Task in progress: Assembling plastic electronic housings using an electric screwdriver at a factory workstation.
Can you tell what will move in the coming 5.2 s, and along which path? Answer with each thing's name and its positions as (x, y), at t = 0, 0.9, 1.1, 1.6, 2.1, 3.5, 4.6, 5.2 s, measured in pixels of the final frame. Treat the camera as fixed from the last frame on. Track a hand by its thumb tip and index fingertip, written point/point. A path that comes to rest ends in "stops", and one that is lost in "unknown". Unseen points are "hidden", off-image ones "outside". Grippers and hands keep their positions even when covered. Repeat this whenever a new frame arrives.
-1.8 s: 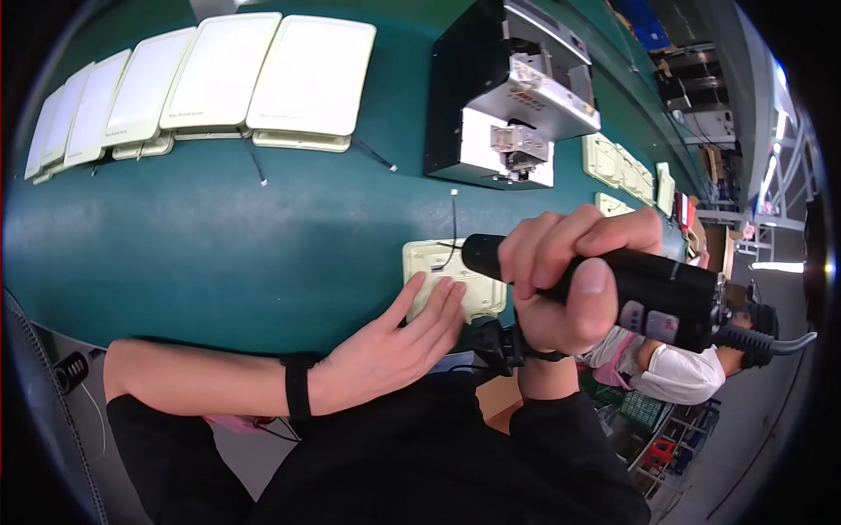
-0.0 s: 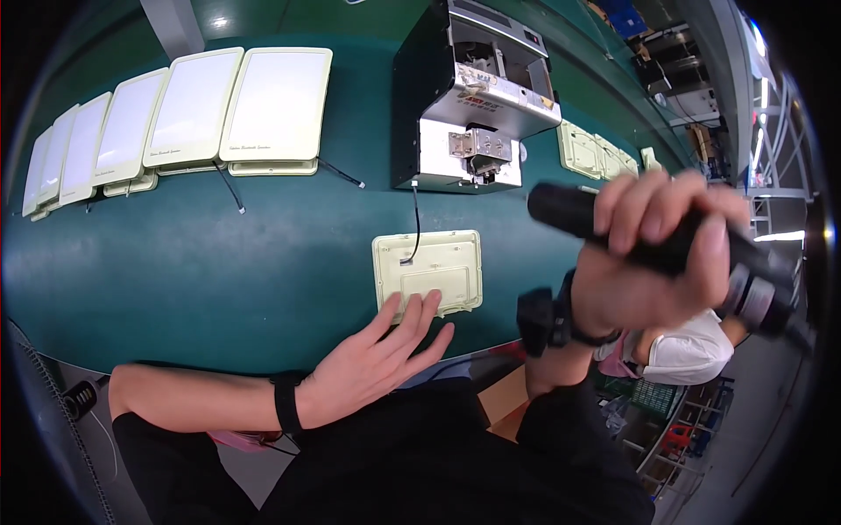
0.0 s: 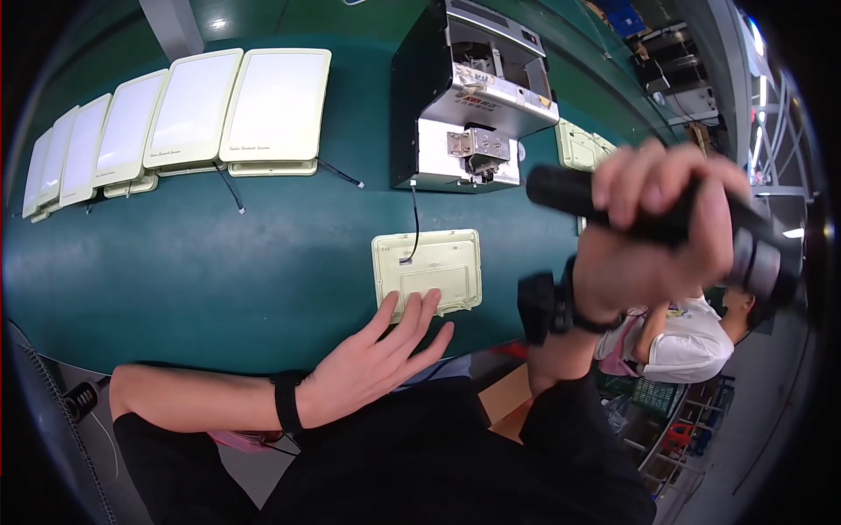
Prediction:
black electric screwdriver: (664, 220) (649, 222) (623, 284) (606, 279) (676, 233) (508, 312) (644, 182) (603, 342)
left hand: (401, 353)/(440, 324) (400, 352)/(441, 320) (398, 351)/(440, 320) (398, 354)/(434, 325) (406, 352)/(432, 320) (415, 359)/(440, 322) (411, 298)/(411, 223) (393, 308)/(410, 227)
right hand: (696, 179)/(691, 156) (678, 197)/(666, 171) (643, 265)/(642, 240) (609, 254)/(615, 242) (714, 185)/(702, 166) (544, 322)/(555, 254) (685, 144)/(662, 130) (619, 343)/(624, 309)

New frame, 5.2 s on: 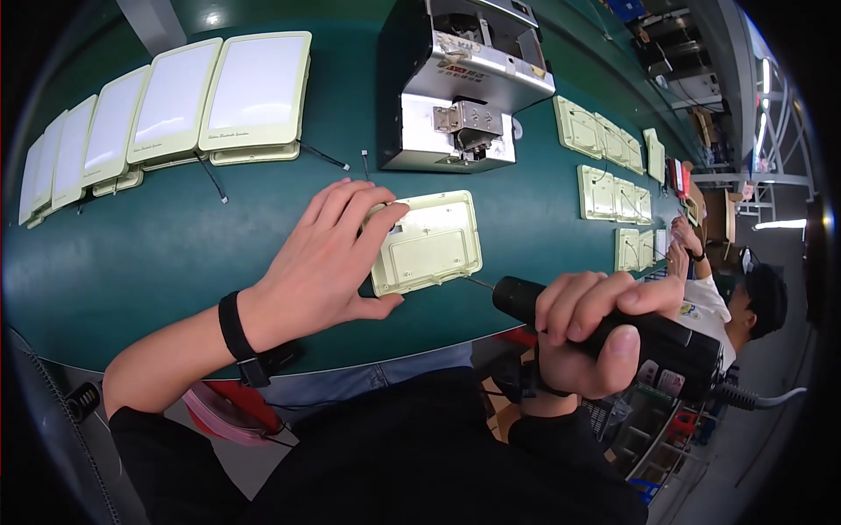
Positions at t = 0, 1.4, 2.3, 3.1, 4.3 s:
black electric screwdriver: (611, 335) (586, 333) (557, 362) (604, 340) (588, 294)
pale yellow housing with cable: (423, 243) (421, 242) (422, 239) (359, 269) (359, 269)
stacked white-faced housings: (256, 93) (256, 93) (256, 93) (242, 83) (80, 147)
left hand: (387, 295)/(402, 209) (394, 287)/(397, 211) (388, 293)/(418, 221) (291, 117)/(292, 79) (99, 192)/(81, 149)
right hand: (628, 337)/(634, 298) (643, 344)/(658, 269) (521, 365)/(545, 318) (628, 339)/(615, 303) (620, 296)/(604, 256)

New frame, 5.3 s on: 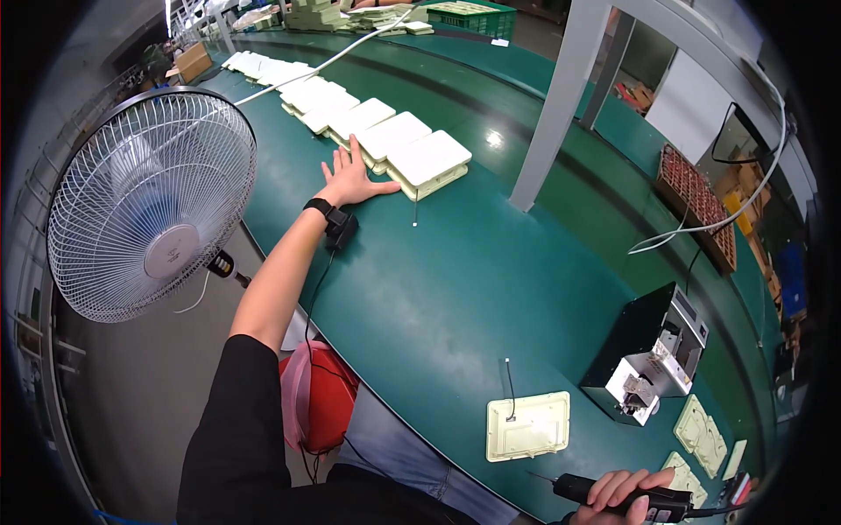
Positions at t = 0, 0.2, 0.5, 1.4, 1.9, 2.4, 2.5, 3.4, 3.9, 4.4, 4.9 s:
black electric screwdriver: (623, 497) (624, 503) (628, 506) outside outside hidden hidden (715, 420) (656, 450) (654, 447) (649, 445)
pale yellow housing with cable: (528, 425) (528, 425) (528, 425) (473, 262) (459, 182) (477, 190) stops
pale yellow housing with cable: (653, 521) (653, 521) (653, 521) (653, 521) (653, 521) (653, 521) outside (563, 458) stops
left hand: (397, 192)/(349, 138) (406, 185)/(354, 136) (341, 116)/(319, 125) (463, 304)/(482, 268) (460, 209)/(464, 173) (578, 512)/(606, 497) outside/(633, 520) (511, 492)/(542, 478) (510, 493)/(533, 479) stops
right hand: (646, 502)/(650, 482) (645, 509)/(651, 489) (647, 513)/(653, 493) outside outside/(642, 520) unknown

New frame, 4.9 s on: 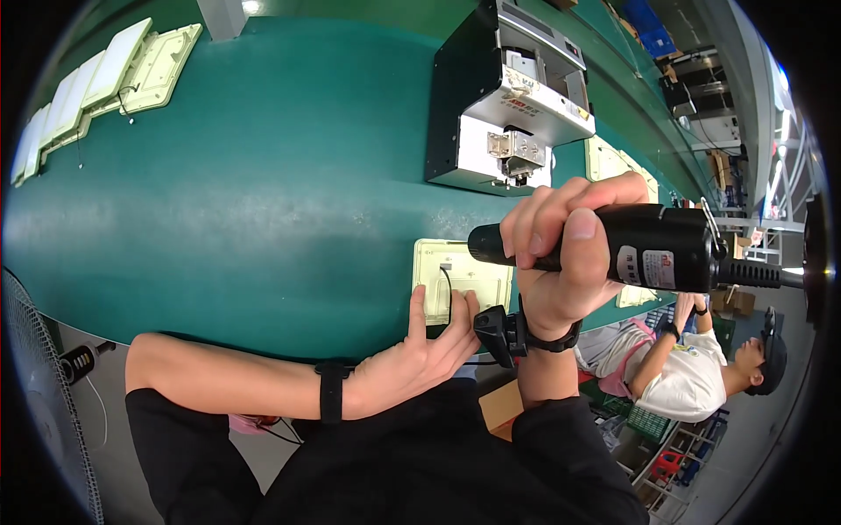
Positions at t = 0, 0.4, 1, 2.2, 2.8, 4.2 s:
black electric screwdriver: (594, 245) (692, 219) (640, 253) (675, 263) (652, 277) (686, 271)
pale yellow housing with cable: (463, 281) (460, 270) (456, 271) (453, 254) (449, 249) (458, 239)
left hand: (446, 350)/(452, 319) (450, 341)/(454, 307) (446, 334)/(455, 301) (439, 325)/(458, 286) (434, 320)/(459, 277) (440, 360)/(474, 321)
right hand: (581, 213)/(587, 200) (720, 180)/(709, 163) (649, 218)/(649, 209) (696, 234)/(694, 221) (665, 245)/(668, 228) (696, 226)/(699, 214)

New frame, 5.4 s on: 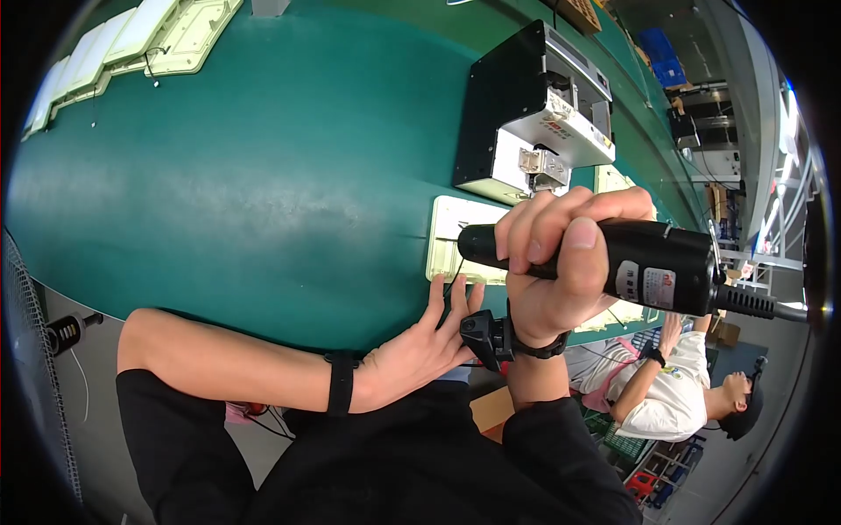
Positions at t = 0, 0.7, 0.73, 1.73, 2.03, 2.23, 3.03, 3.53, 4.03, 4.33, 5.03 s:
black electric screwdriver: (587, 256) (687, 237) (684, 256) (629, 313) (700, 248) (686, 222) (595, 333) (627, 377) (642, 381) (672, 421) (719, 244)
pale yellow housing with cable: (473, 241) (482, 240) (481, 242) (487, 240) (486, 244) (483, 245) (481, 242) (453, 262) (261, 47) (248, 51) (248, 51)
pale yellow housing with cable: hidden (641, 318) (641, 318) (641, 318) (641, 318) (641, 318) (641, 318) (641, 318) (641, 318) (641, 318) (507, 288)
left hand: (448, 350)/(458, 321) (452, 286)/(495, 246) (450, 284)/(495, 246) (428, 276)/(455, 248) (428, 278)/(459, 249) (429, 280)/(457, 250) (428, 278)/(454, 249) (396, 306)/(445, 272) (260, 85)/(258, 34) (508, 315)/(526, 290) (442, 340)/(473, 308)
right hand: (578, 218)/(594, 205) (704, 205)/(702, 197) (704, 223)/(702, 214) (636, 300)/(635, 283) (721, 211)/(723, 199) (703, 177)/(704, 168) (589, 308)/(607, 284) (646, 380)/(644, 345) (657, 384)/(649, 355) (676, 434)/(681, 408) (725, 206)/(727, 188)

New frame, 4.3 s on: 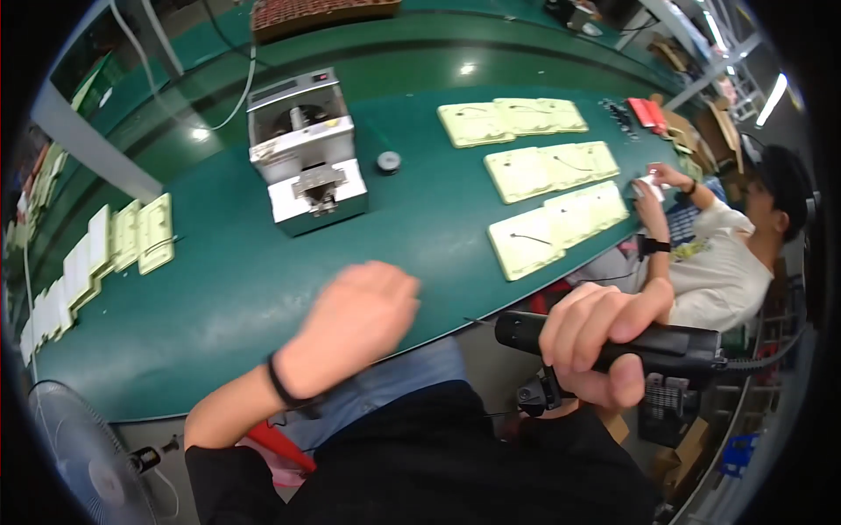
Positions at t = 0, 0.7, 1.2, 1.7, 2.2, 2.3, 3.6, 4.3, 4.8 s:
black electric screwdriver: (608, 345) (338, 124) (310, 207) (317, 190) (305, 225) (306, 226) (362, 206) (342, 141) (393, 234)
pale yellow housing with cable: (526, 244) (324, 289) (318, 292) (319, 291) (321, 290) (320, 291) (307, 291) (295, 287) (291, 285)
left hand: (400, 306)/(405, 277) (373, 351)/(375, 314) (372, 346)/(372, 315) (373, 348)/(372, 315) (374, 352)/(375, 318) (373, 352)/(374, 319) (365, 346)/(365, 310) (356, 342)/(355, 304) (350, 342)/(352, 305)
right hand: (622, 366)/(627, 317) (298, 101)/(322, 71) (293, 158)/(301, 138) (302, 149)/(309, 136) (287, 207)/(304, 191) (286, 207)/(304, 191) (340, 180)/(357, 173) (318, 100)/(329, 93) (379, 204)/(392, 192)

